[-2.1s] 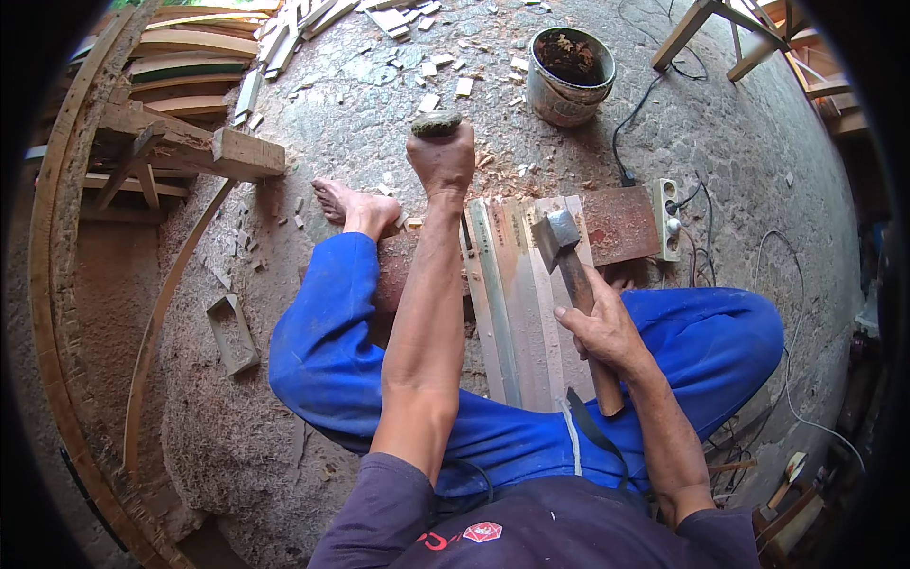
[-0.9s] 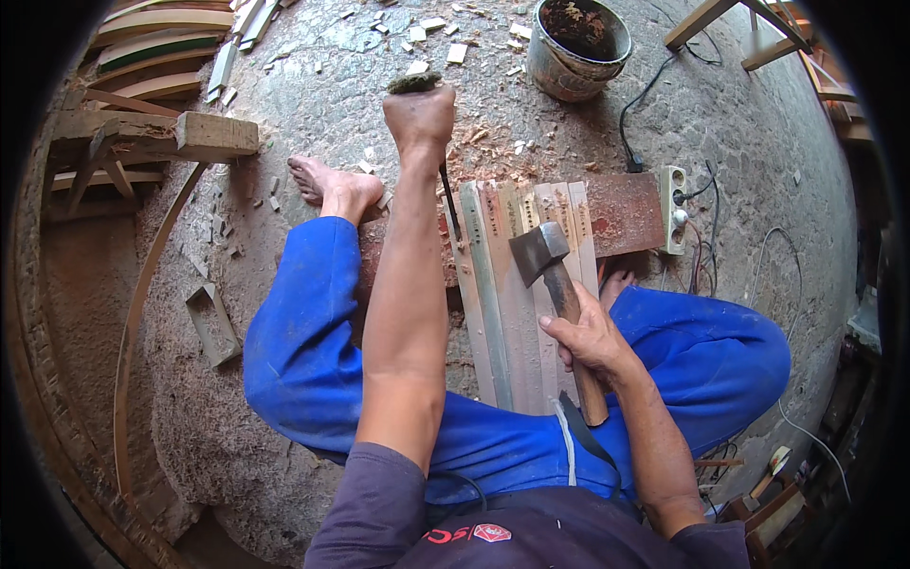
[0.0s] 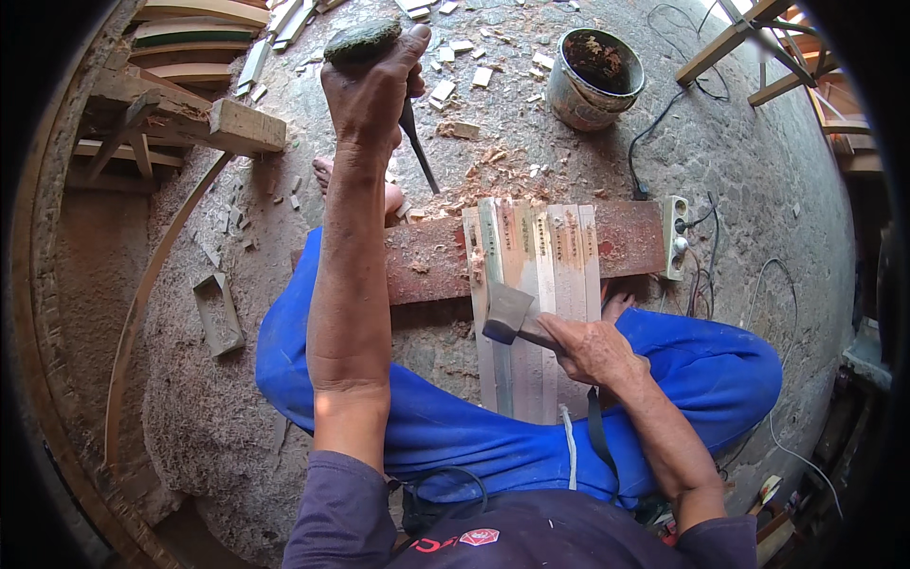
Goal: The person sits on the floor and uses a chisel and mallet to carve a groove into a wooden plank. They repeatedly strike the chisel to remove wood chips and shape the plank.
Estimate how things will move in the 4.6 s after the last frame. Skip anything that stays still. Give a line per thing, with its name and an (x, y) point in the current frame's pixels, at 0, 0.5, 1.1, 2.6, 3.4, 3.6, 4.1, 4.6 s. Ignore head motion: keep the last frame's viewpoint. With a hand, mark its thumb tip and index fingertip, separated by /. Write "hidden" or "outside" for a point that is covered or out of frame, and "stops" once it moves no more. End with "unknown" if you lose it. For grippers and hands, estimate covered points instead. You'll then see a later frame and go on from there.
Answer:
chisel with mushroomed wooden handle: (401, 102) (370, 191) (427, 197) (474, 225) (433, 158) (462, 153) (458, 155) (453, 155)
hatchet with wooden handle: (543, 331) (563, 210) (558, 277) (563, 273) (565, 308) stops
left hand: (432, 35)/(415, 38) (403, 137)/(392, 154) (473, 175)/(462, 192) (518, 204)/(500, 198) (488, 132)/(470, 149) (509, 154)/(487, 156) (510, 156)/(487, 158) (500, 145)/(487, 159)
right hand: (556, 349)/(545, 326) (557, 224)/(565, 202) (536, 290)/(541, 268) (561, 311)/(573, 249) (543, 327)/(547, 296) stops

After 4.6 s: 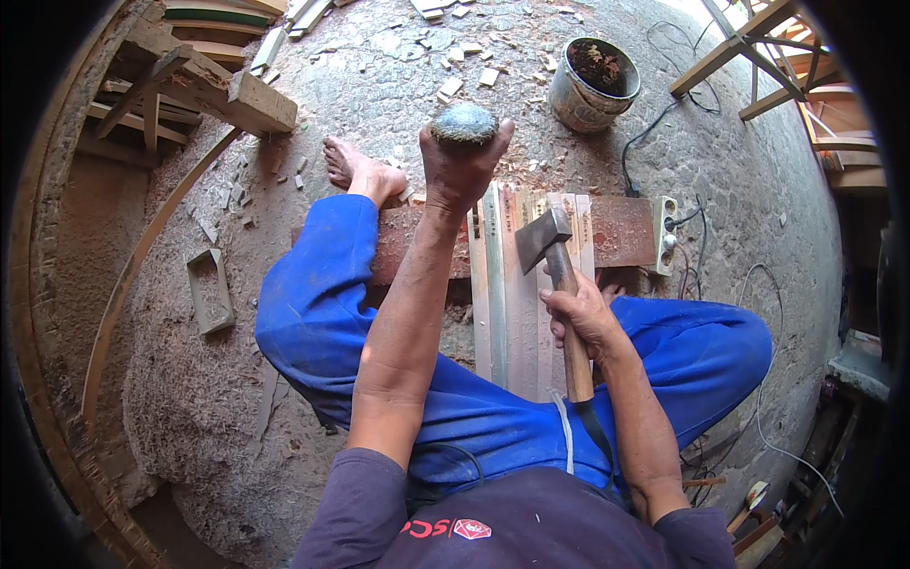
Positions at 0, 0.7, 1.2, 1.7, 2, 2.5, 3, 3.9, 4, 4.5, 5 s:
chisel with mushroomed wooden handle: (465, 132) (458, 133) (462, 132) (480, 149) (472, 153) (460, 160) (466, 193) (472, 136) (469, 151) (465, 117) (478, 211)
hatchet with wooden handle: (563, 280) (562, 280) (564, 280) (569, 251) (560, 161) (531, 167) (524, 197) (647, 47) (782, 78) (528, 94) (542, 218)
left hand: (508, 126)/(495, 139) (499, 126)/(487, 143) (508, 128)/(494, 140) (520, 146)/(500, 146) (518, 150)/(501, 142) (510, 146)/(495, 128) (510, 164)/(500, 144) (509, 144)/(497, 144) (510, 154)/(494, 154) (505, 127)/(495, 125) (521, 180)/(509, 158)
right hand: (542, 296)/(544, 273) (541, 295)/(544, 272) (542, 295)/(544, 273) (543, 271)/(558, 224) (562, 211)/(575, 119) (561, 213)/(549, 129) (561, 237)/(541, 168) (623, 135)/(651, 4) unknown

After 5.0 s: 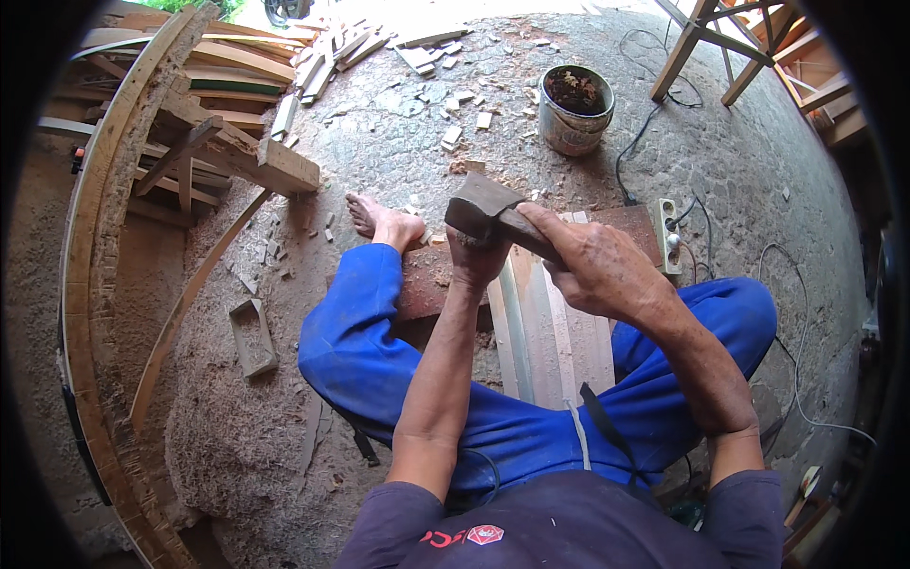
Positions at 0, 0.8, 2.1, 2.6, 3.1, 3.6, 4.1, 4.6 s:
chisel with mushroomed wooden handle: (479, 240) (449, 158) (457, 191) (468, 194) (469, 189) (451, 158) (453, 160) (462, 165)
hatchet with wooden handle: (523, 232) (492, 78) (565, 308) (564, 311) (572, 307) (576, 301) (569, 297) (566, 297)
left hand: (511, 208)/(498, 190) (493, 158)/(489, 160) (467, 144)/(468, 152) (469, 151)/(469, 159) (473, 151)/(474, 159) (475, 115)/(466, 127) (493, 130)/(475, 145) (502, 149)/(492, 167)
right hand: (555, 256)/(527, 198) (532, 138)/(505, 62) (557, 332)/(560, 295) (553, 334)/(556, 305) (556, 327)/(557, 306) (561, 316)/(559, 303) (553, 315)/(554, 297) (550, 315)/(555, 300)

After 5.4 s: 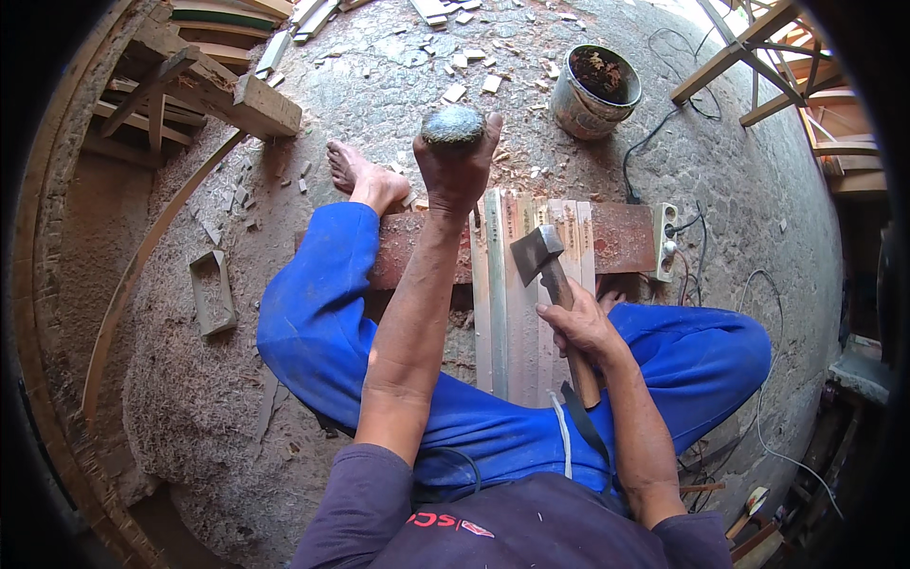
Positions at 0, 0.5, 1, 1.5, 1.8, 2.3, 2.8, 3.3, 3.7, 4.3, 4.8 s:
chisel with mushroomed wooden handle: (454, 134) (446, 146) (437, 160) (453, 149) (488, 157) (472, 187) (473, 177) (472, 167) (464, 202) (488, 239) (461, 186)
hatchet with wooden handle: (559, 292) (558, 293) (561, 291) (569, 262) (590, 221) (527, 191) (540, 175) (714, 97) (532, 216) (544, 240) (522, 188)
left hand: (507, 124)/(489, 135) (494, 128)/(480, 141) (468, 132)/(459, 140) (494, 143)/(476, 148) (526, 155)/(506, 158) (516, 160)/(512, 151) (517, 172)/(499, 160) (514, 166)/(499, 163) (522, 178)/(512, 153) (531, 205)/(518, 181) (520, 180)/(506, 163)
right hand: (538, 309)/(545, 290) (538, 309)/(543, 289) (540, 303)/(545, 291) (544, 286)/(555, 241) (563, 255)/(594, 180) (563, 238)/(546, 172) (567, 228)/(560, 149) (638, 164)/(671, 21) (570, 258)/(558, 192) (573, 266)/(558, 208) (576, 213)/(563, 159)

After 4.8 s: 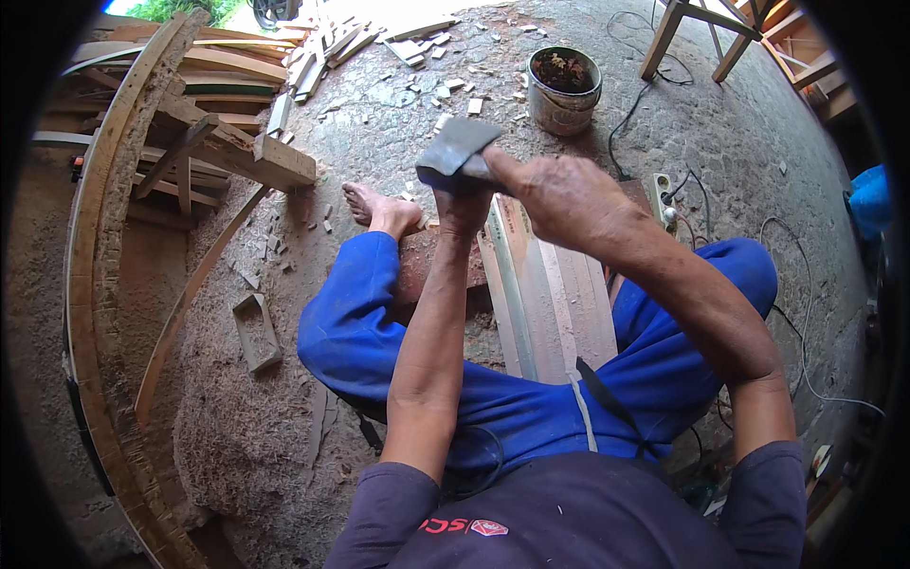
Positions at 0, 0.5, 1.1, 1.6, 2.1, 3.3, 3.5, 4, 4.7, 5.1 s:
chisel with mushroomed wooden handle: (461, 191) (466, 168) (467, 158) (462, 143) (473, 168) (393, 146) (437, 152) (453, 148) (460, 148) (443, 162)
hatchet with wooden handle: (493, 171) outside (494, 130) (522, 153) (569, 265) (540, 188) (556, 261) stops
left hand: (509, 175)/(494, 165) (504, 165)/(492, 166) (494, 143)/(481, 139) (486, 127)/(486, 131) (479, 131)/(477, 138) (409, 101)/(403, 111) (470, 126)/(455, 136) (491, 136)/(478, 148) (497, 137)/(484, 146) (469, 139)/(463, 152)
right hand: (543, 181)/(518, 140) (531, 29)/outside (543, 167)/(513, 126) (543, 179)/(529, 141) (557, 284)/(559, 252) (528, 199)/(538, 184) (540, 275)/(546, 252) stops

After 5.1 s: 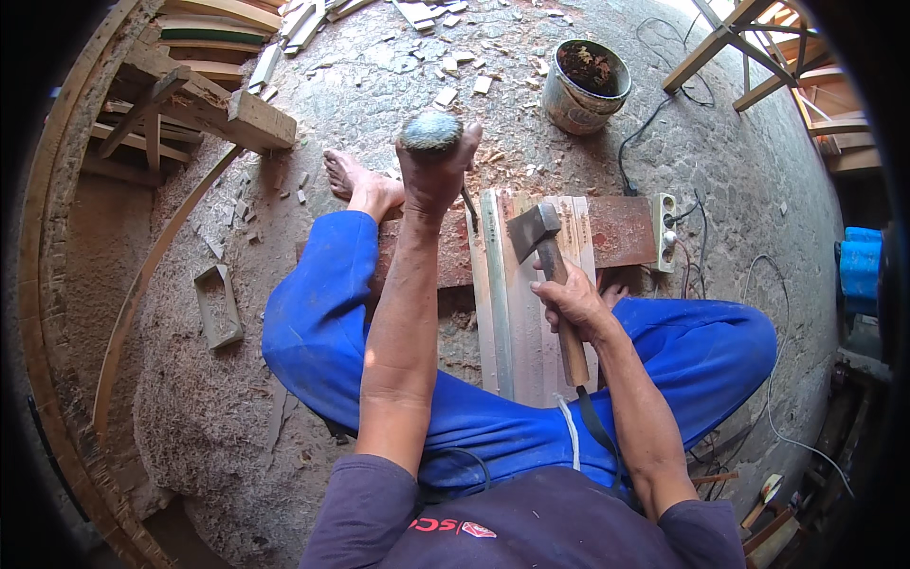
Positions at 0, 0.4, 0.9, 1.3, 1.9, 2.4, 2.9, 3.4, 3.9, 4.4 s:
chisel with mushroomed wooden handle: (442, 151) (455, 147) (463, 160) (459, 178) (467, 219) (472, 235) (477, 187) (472, 196) (472, 126) (456, 161)
hatchet with wooden handle: (555, 273) (557, 269) (566, 168) (528, 189) (533, 228) (523, 234) (540, 162) (526, 194) (610, 292) (577, 303)
left hand: (476, 129)/(467, 143) (499, 140)/(480, 141) (510, 153)/(497, 149) (511, 156)/(502, 142) (518, 189)/(513, 168) (520, 214)/(507, 187) (512, 188)/(502, 185) (509, 162)/(501, 148) (496, 121)/(489, 113) (495, 139)/(481, 145)
right hand: (535, 288)/(537, 268) (538, 277)/(539, 256) (567, 222)/(580, 128) (557, 233)/(545, 163) (563, 263)/(549, 198) (554, 268)/(547, 228) (565, 216)/(568, 137) (574, 231)/(551, 180) (593, 317)/(605, 264) (564, 325)/(572, 280)

